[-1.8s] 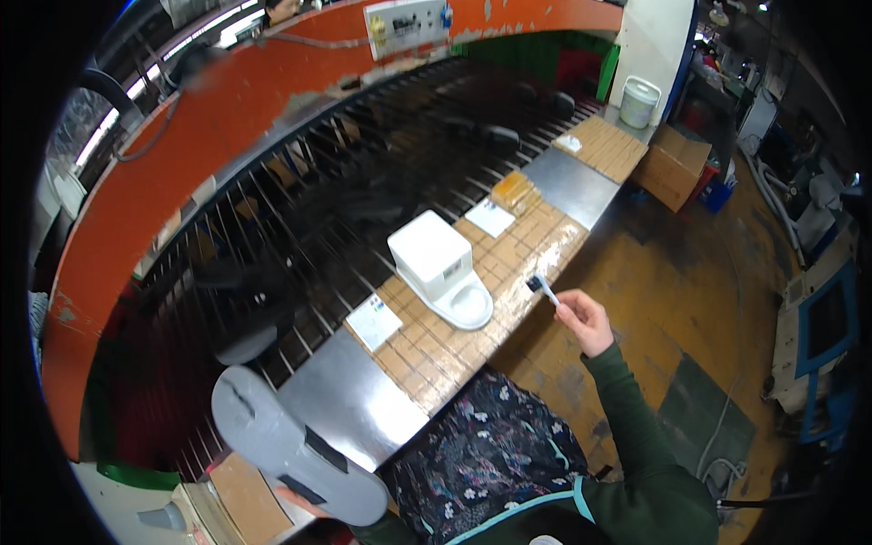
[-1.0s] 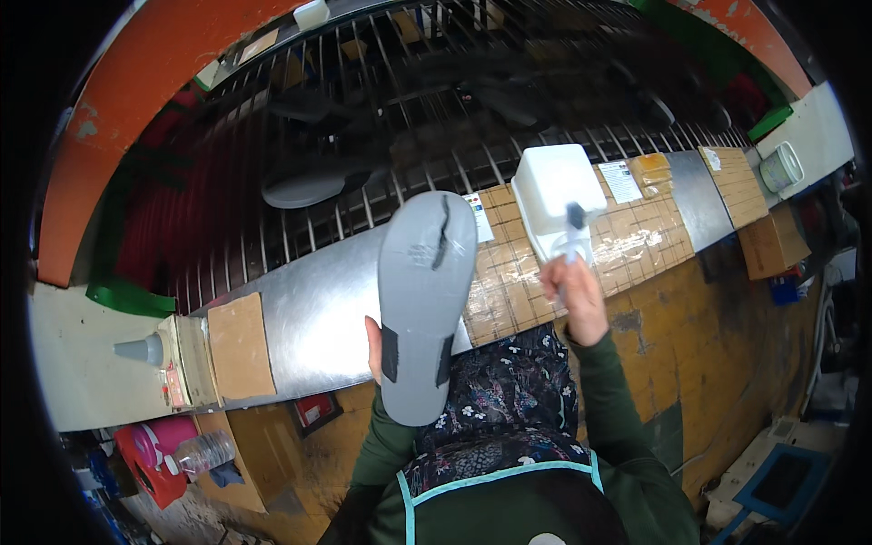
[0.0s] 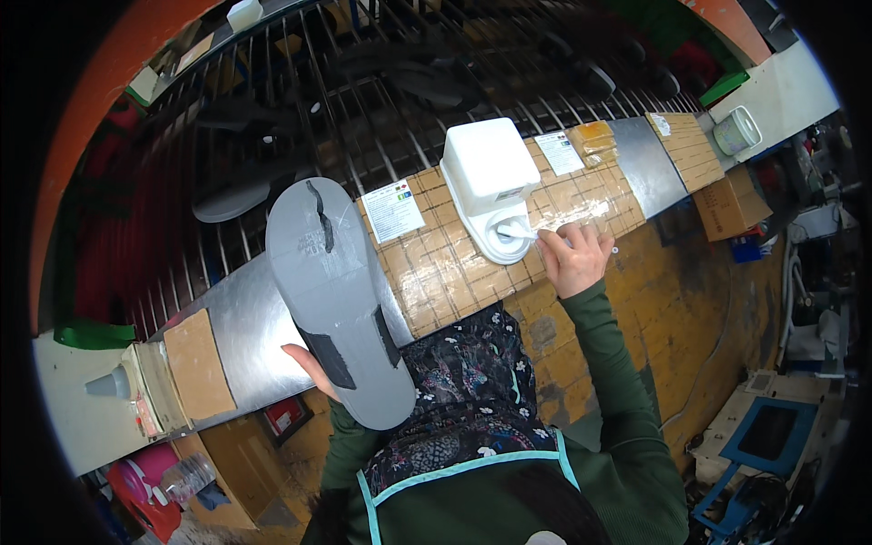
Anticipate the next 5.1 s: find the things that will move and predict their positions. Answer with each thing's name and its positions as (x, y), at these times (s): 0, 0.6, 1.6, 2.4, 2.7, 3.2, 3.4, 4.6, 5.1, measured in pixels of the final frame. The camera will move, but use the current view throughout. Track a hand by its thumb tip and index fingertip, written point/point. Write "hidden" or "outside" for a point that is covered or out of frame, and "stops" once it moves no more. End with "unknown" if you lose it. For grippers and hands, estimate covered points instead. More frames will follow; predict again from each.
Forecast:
gray sandal with black strap: (335, 307) (341, 293) (370, 268) (359, 278) (359, 277) (360, 278) (361, 276) (351, 265) (340, 263)
small white brush with black bristles: (526, 233) (533, 243) (376, 204) (385, 169) (385, 181) (384, 195) (384, 199) (371, 232) (371, 253)
left hand: (278, 351)/(313, 292) (286, 334)/(319, 280) (342, 337)/(368, 266) (340, 351)/(362, 291) (337, 342)/(361, 280) (327, 330)/(351, 262) (324, 323)/(351, 260) (288, 295)/(335, 231) (278, 294)/(328, 221)
right hand: (544, 240)/(545, 234) (548, 245)/(545, 256) (398, 219)/(390, 199) (413, 169)/(405, 153) (417, 180)/(407, 164) (413, 194)/(403, 175) (413, 197)/(403, 177) (406, 219)/(389, 203) (410, 233)/(391, 222)

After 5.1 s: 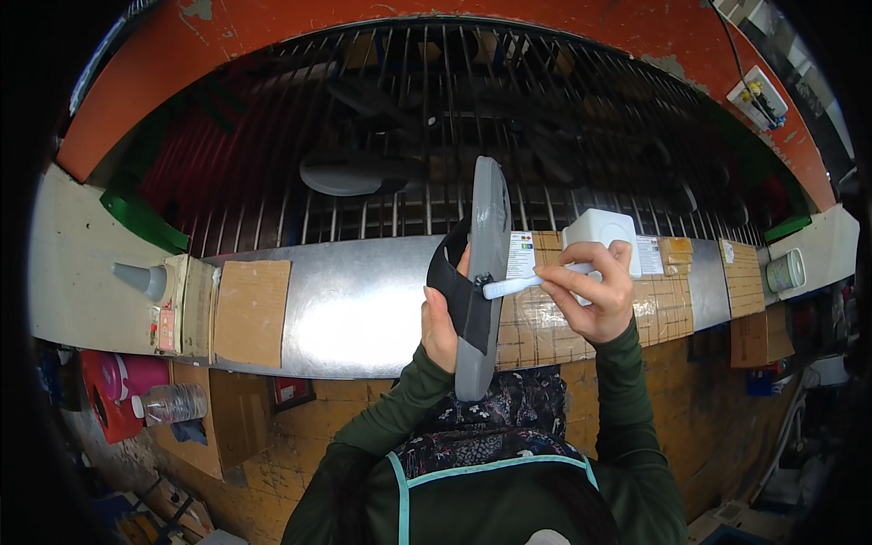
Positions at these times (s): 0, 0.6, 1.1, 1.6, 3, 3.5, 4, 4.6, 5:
gray sandal with black strap: (481, 283) (486, 289) (480, 288) (472, 299) (477, 287) (474, 279) (471, 269) (478, 294) (462, 276)
small white brush with black bristles: (514, 286) (525, 259) (513, 287) (502, 276) (517, 280) (512, 297) (508, 311) (523, 320) (532, 328)
left hand: (423, 287)/(472, 243) (438, 291)/(476, 258) (429, 290)/(472, 246) (399, 294)/(453, 260) (440, 290)/(458, 243) (438, 281)/(456, 231) (431, 270)/(451, 224) (446, 338)/(466, 267) (497, 345)/(423, 225)
right hand: (549, 283)/(544, 270) (556, 264)/(556, 248) (548, 287)/(545, 273) (533, 282)/(533, 267) (536, 296)/(542, 278) (534, 309)/(536, 290) (531, 318)/(532, 302) (537, 324)/(528, 310) (546, 337)/(540, 323)

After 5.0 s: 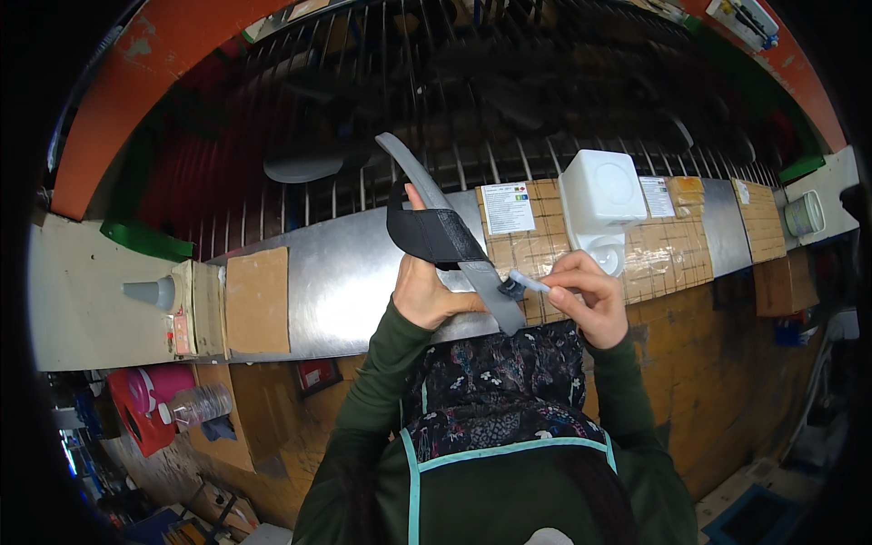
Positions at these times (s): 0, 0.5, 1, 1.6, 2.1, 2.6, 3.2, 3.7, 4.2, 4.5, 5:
gray sandal with black strap: (450, 236) (454, 235) (455, 230) (452, 226) (451, 222) (440, 216) (430, 206) (440, 207) (459, 218) (470, 230) (500, 256)
small white brush with black bristles: (531, 283) (526, 274) (520, 257) (516, 254) (518, 260) (517, 269) (518, 269) (521, 256) (524, 246) (520, 241) (512, 238)
left hand: (497, 305)/(403, 189) (497, 324)/(419, 194) (495, 326)/(429, 188) (492, 321)/(430, 187) (491, 319)/(424, 179) (483, 304)/(400, 167) (466, 271)/(384, 154) (468, 245)/(402, 161) (455, 231)/(465, 196) (454, 223)/(491, 210) (449, 230)/(515, 235)
right hand: (548, 292)/(539, 277) (555, 285)/(553, 269) (551, 266)/(548, 247) (552, 261)/(550, 246) (550, 264)/(547, 248) (549, 271)/(545, 256) (551, 270)/(547, 256) (553, 261)/(550, 240) (556, 251)/(555, 229) (554, 244)/(553, 222) (550, 238)/(544, 218)

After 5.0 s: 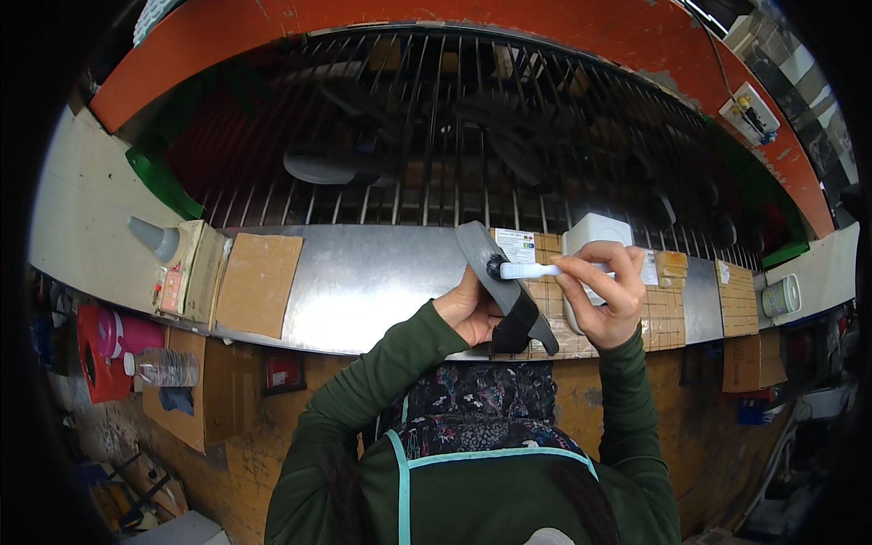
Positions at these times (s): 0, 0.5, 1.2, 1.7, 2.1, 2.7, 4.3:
gray sandal with black strap: (507, 289) (511, 305) (512, 311) (510, 309) (510, 312) (446, 266) (504, 280)
small white brush with black bristles: (529, 271) (524, 272) (527, 282) (527, 290) (507, 258) (615, 326) (541, 306)
left hand: (471, 256)/(521, 274) (469, 248)/(534, 287) (466, 243)/(535, 280) (460, 242)/(534, 283) (491, 266)/(527, 279) (378, 277)/(420, 259) (494, 301)/(489, 277)
right hand: (559, 277)/(560, 259) (559, 275)/(556, 258) (556, 283)/(555, 267) (558, 288)/(556, 274) (535, 258)/(531, 245) (622, 336)/(624, 331) (553, 319)/(557, 305)

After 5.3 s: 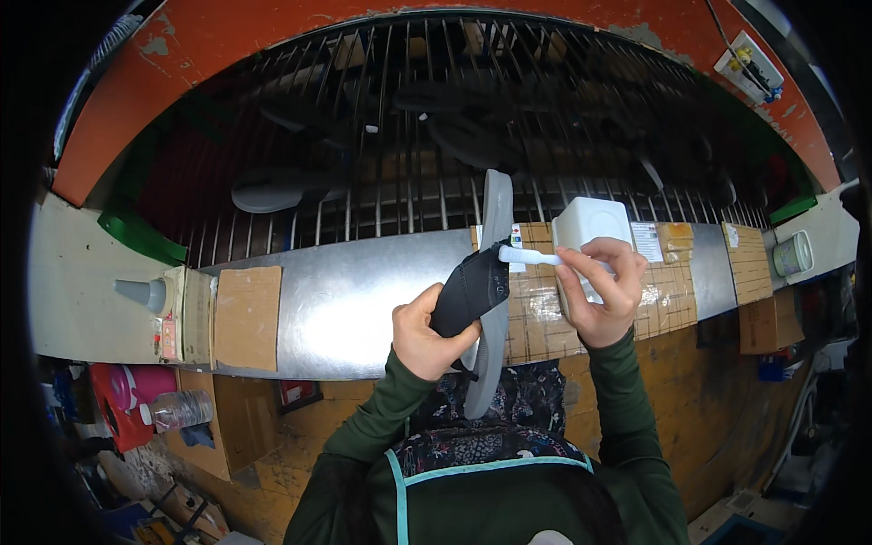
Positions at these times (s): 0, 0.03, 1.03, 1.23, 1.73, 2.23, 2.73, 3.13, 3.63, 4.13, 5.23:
gray sandal with black strap: (486, 289) (487, 289) (486, 276) (485, 275) (480, 270) (470, 259) (460, 253) (471, 262) (437, 236) (439, 240) (430, 228)
small white brush with black bristles: (529, 256) (529, 256) (529, 273) (530, 275) (524, 283) (516, 292) (508, 312) (512, 274) (526, 306) (515, 265) (519, 286)
left hand: (477, 321)/(463, 311) (477, 321)/(463, 311) (473, 306)/(456, 298) (473, 303)/(454, 297) (467, 297)/(452, 289) (459, 285)/(450, 270) (449, 273)/(442, 255) (465, 288)/(447, 231) (449, 264)/(420, 232) (460, 275)/(431, 246) (445, 252)/(414, 231)
right hand: (557, 268)/(563, 249) (557, 269)/(562, 250) (558, 276)/(558, 259) (557, 279)/(557, 263) (551, 285)/(552, 269) (540, 296)/(542, 278) (533, 313)/(535, 294) (530, 285)/(526, 271) (538, 317)/(532, 303) (537, 279)/(536, 264) (539, 296)/(539, 279)

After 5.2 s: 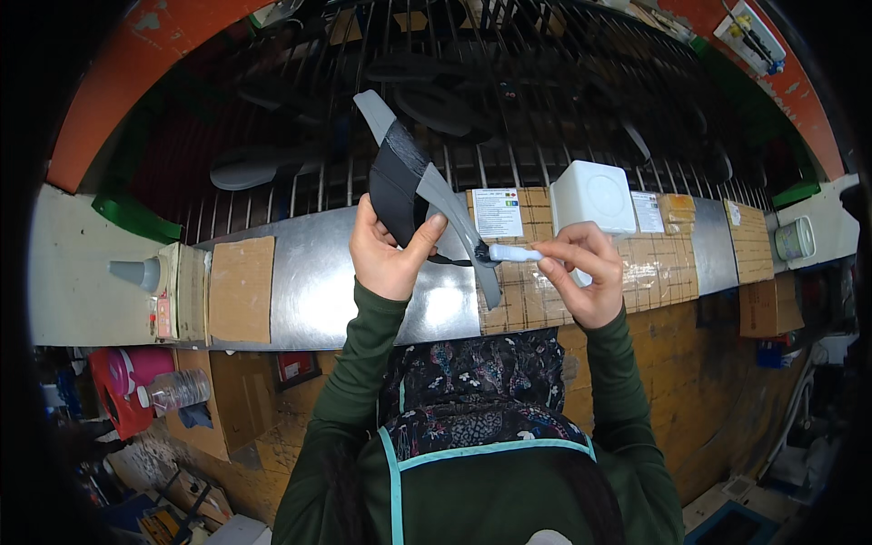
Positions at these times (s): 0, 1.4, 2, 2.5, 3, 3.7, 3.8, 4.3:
gray sandal with black strap: (424, 193) (463, 199) (467, 203) (449, 205) (432, 210) (348, 225) (356, 224) (378, 220)
small white brush with black bristles: (516, 253) (522, 223) (516, 217) (500, 219) (483, 228) (393, 309) (392, 263) (387, 248)
left hand: (440, 217)/(408, 197) (439, 177)/(442, 182) (438, 179)/(452, 188) (424, 186)/(443, 192) (407, 198)/(429, 201) (330, 252)/(340, 215) (336, 247)/(341, 212) (350, 241)/(350, 198)
right hand: (538, 264)/(538, 246) (553, 230)/(550, 209) (548, 214)/(542, 193) (531, 209)/(521, 191) (515, 211)/(501, 195) (434, 296)/(415, 283) (434, 275)/(418, 257) (424, 255)/(414, 234)

